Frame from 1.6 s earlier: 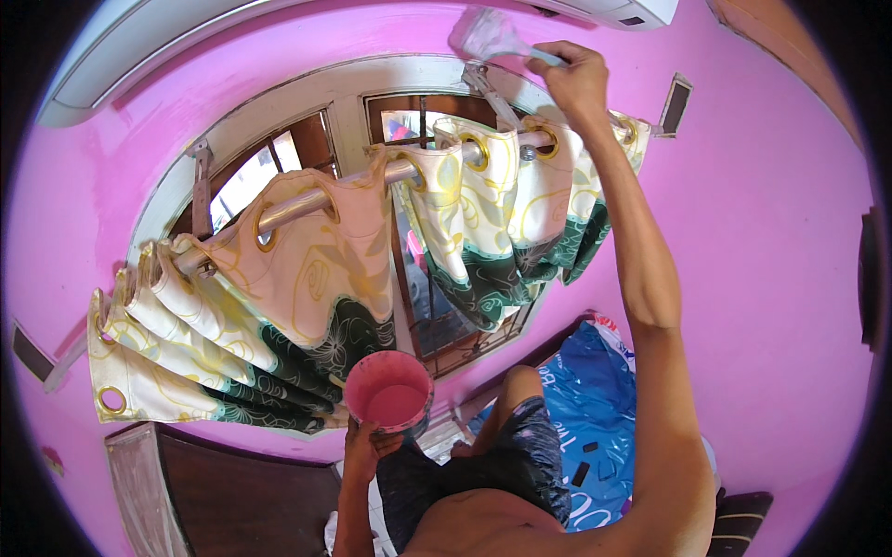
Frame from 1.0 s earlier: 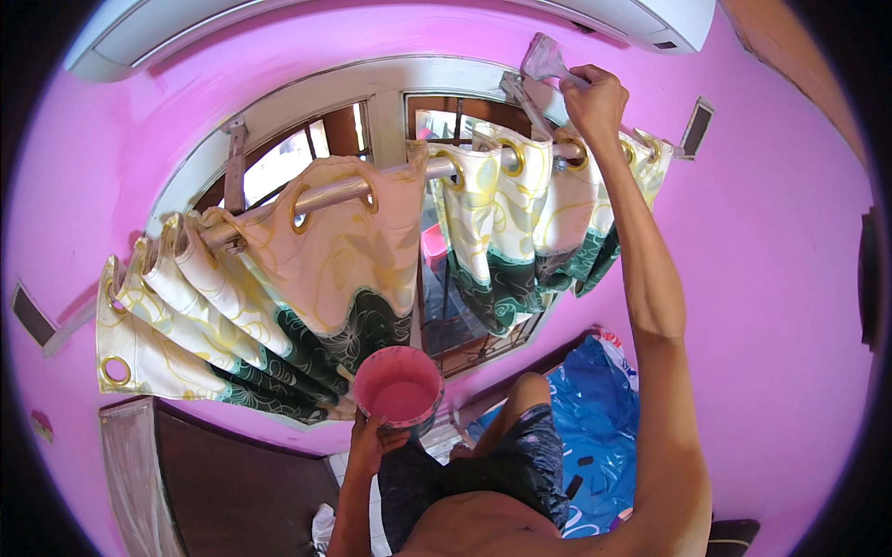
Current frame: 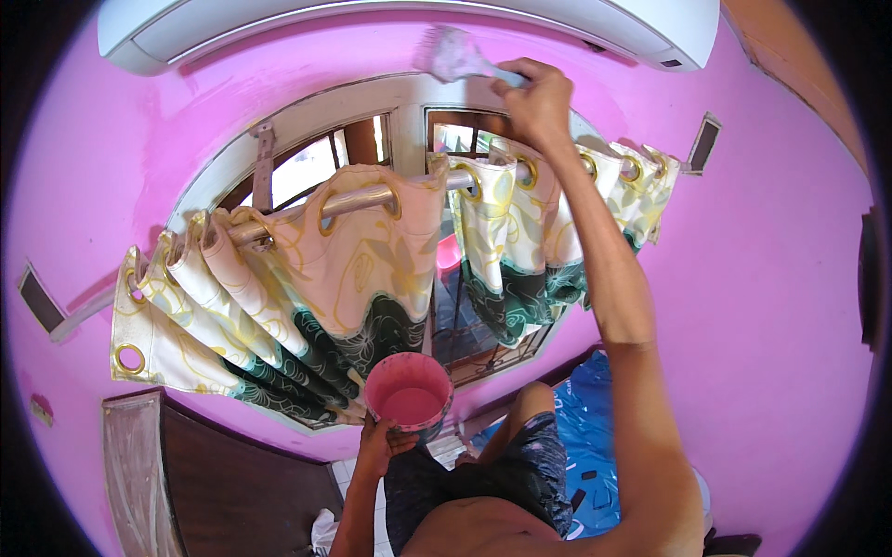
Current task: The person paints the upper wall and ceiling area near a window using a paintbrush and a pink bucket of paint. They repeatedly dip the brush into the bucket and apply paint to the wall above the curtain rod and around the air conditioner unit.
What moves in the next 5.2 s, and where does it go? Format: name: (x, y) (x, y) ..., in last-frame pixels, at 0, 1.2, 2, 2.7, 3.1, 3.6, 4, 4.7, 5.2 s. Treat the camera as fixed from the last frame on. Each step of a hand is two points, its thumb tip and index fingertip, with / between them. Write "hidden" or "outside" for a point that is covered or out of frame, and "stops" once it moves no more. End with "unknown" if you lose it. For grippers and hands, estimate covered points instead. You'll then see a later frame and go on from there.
paintbrush with grey-blue handle: (468, 61) (425, 70) (457, 368) (459, 415) (464, 422) (459, 414) (438, 414) (409, 422) (398, 403)
pink paint bucket: (408, 394) (406, 395) (417, 400) (443, 419) (456, 427) (463, 427) (437, 428) (392, 414) (371, 426)
left hand: (392, 421)/(384, 405) (392, 420)/(382, 405) (402, 417)/(387, 403) (420, 437)/(395, 417) (429, 439)/(405, 418) (434, 441)/(424, 426) (427, 443)/(409, 422) (398, 437)/(394, 427) (385, 446)/(367, 426)
right hand: (493, 81)/(502, 66) (439, 87)/(439, 73) (499, 391)/(501, 370) (487, 422)/(481, 408) (482, 417)/(481, 400) (464, 404)/(465, 391) (431, 410)/(436, 390) (400, 426)/(409, 418) (406, 406)/(404, 394)

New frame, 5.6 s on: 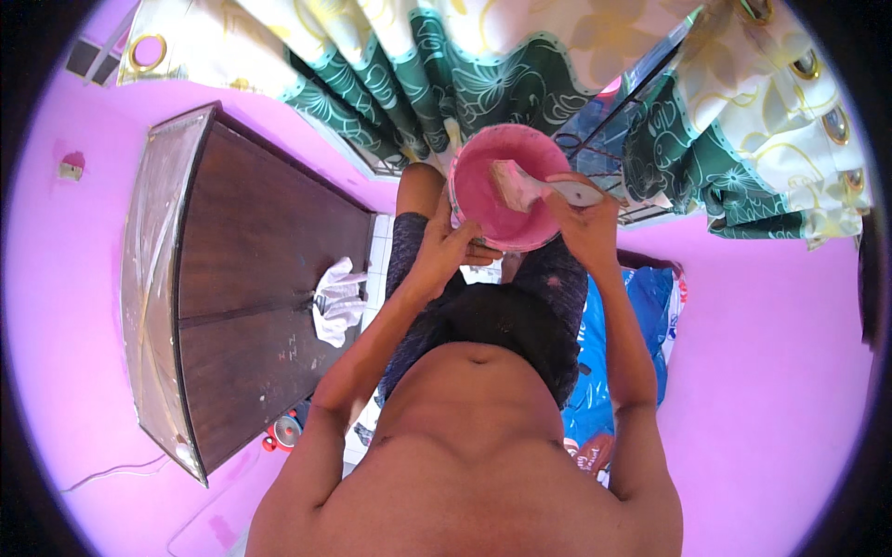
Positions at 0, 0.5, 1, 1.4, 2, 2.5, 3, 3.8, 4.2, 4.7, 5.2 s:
paintbrush with grey-blue handle: (535, 188) (572, 204) (646, 183) hidden hidden hidden hidden hidden hidden hidden hidden
pink paint bucket: (510, 188) (524, 197) (517, 200) stops
left hand: (477, 221)/(472, 202) (483, 226)/(480, 212) (481, 227)/(465, 208) (415, 226)/(393, 214) (360, 303)/(348, 303) (362, 293)/(351, 288) (355, 302)/(344, 297) (358, 298)/(347, 295) (357, 299)/(347, 296) (363, 300)/(351, 294) (365, 311)/(352, 307)
right hand: (548, 193)/(549, 186) (603, 221)/(601, 215) (689, 230)/(688, 214) unknown

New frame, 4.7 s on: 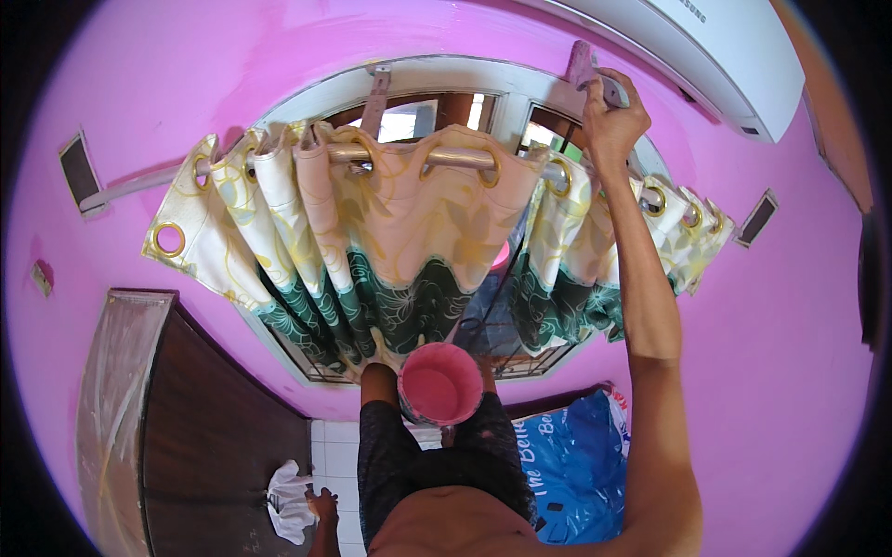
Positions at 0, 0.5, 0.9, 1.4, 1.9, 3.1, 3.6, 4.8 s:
paintbrush with grey-blue handle: (590, 74) (474, 43) (365, 45) (579, 56) (400, 28) (603, 67) (644, 83) (423, 18)
right hand: (591, 76)/(598, 67) (480, 47)/(485, 35) (378, 47)/(381, 35) (577, 57)/(584, 49) (407, 28)/(410, 16) (607, 82)/(613, 68) (640, 90)/(644, 77) (427, 16)/(434, 10)

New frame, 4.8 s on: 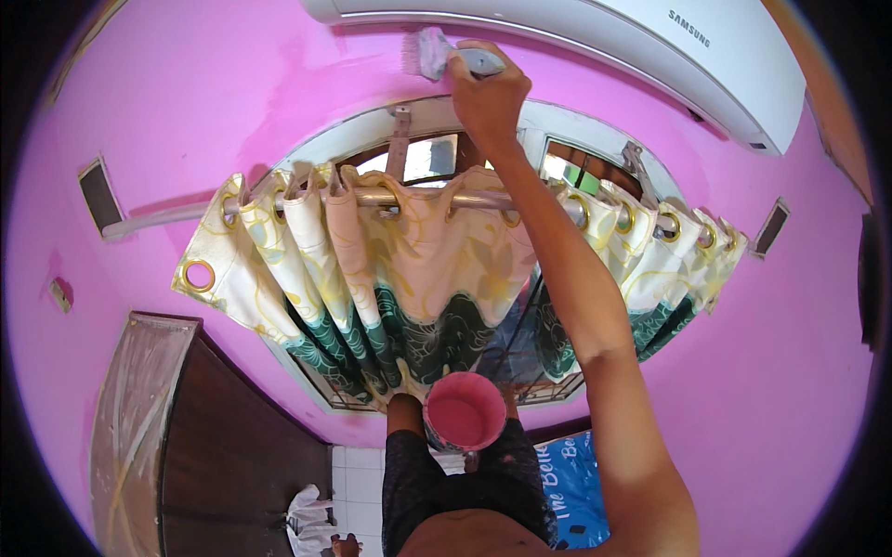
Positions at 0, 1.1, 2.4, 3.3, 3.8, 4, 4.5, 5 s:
paintbrush with grey-blue handle: (443, 56) (685, 136) (325, 94) (328, 105) (321, 82) (315, 86) (329, 97) (349, 98)
left hand: (350, 524)/(343, 518) (350, 514)/(336, 509) (368, 527)/(360, 525) (367, 528)/(358, 526) (368, 528)/(360, 527) (368, 528)/(359, 526) (370, 531)/(361, 529) (372, 531)/(365, 531)
right hand: (446, 53)/(453, 47) (688, 136)/(692, 132) (342, 92)/(336, 81) (342, 102)/(333, 94) (345, 72)/(337, 59) (338, 76)/(329, 64) (351, 93)/(336, 85) (371, 93)/(356, 86)

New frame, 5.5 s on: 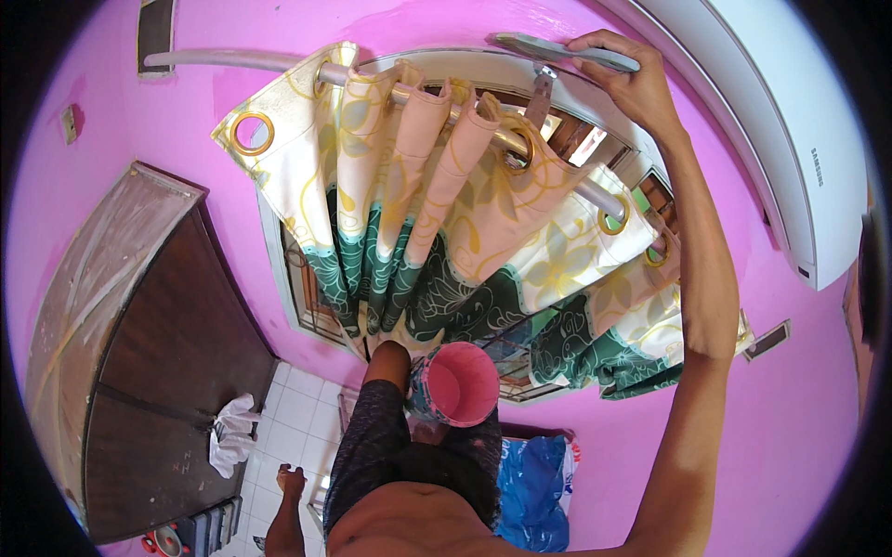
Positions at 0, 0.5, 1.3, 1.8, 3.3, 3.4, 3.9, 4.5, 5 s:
paintbrush with grey-blue handle: (553, 52) (551, 46) (576, 63) (569, 64) (535, 40) (497, 28) (486, 21) (543, 42) (674, 112)
right hand: (579, 61)/(572, 47) (569, 56)/(565, 42) (595, 72)/(589, 55) (594, 77)/(584, 58) (524, 66)/(530, 39) (487, 50)/(498, 24) (489, 28)/(500, 18) (553, 52)/(561, 44) (660, 112)/(671, 108)

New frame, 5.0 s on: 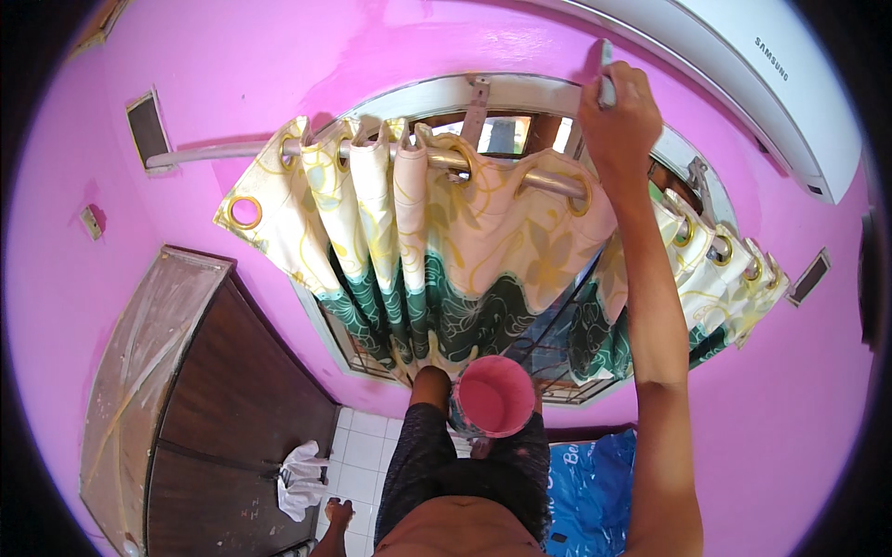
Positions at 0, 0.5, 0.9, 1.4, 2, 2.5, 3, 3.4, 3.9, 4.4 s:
paintbrush with grey-blue handle: (606, 70) (365, 48) (453, 19) (456, 15) (405, 40) (451, 232) (542, 413) (544, 409) (546, 413) (532, 417)
left hand: (347, 502)/(338, 499) (348, 499)/(339, 495) (348, 509)/(339, 505) (347, 499)/(337, 493) (348, 499)/(339, 495) (354, 474)/(348, 468) (443, 420)/(429, 403) (463, 414)/(454, 412) (461, 424)/(453, 409) (463, 424)/(452, 405)
right hand: (592, 76)/(601, 68) (368, 47)/(371, 27) (459, 24)/(462, 16) (474, 21)/(477, 12) (401, 49)/(399, 32) (507, 272)/(524, 254) (584, 421)/(571, 416) (573, 424)/(568, 416) (564, 417)/(563, 412) (540, 419)/(540, 417)

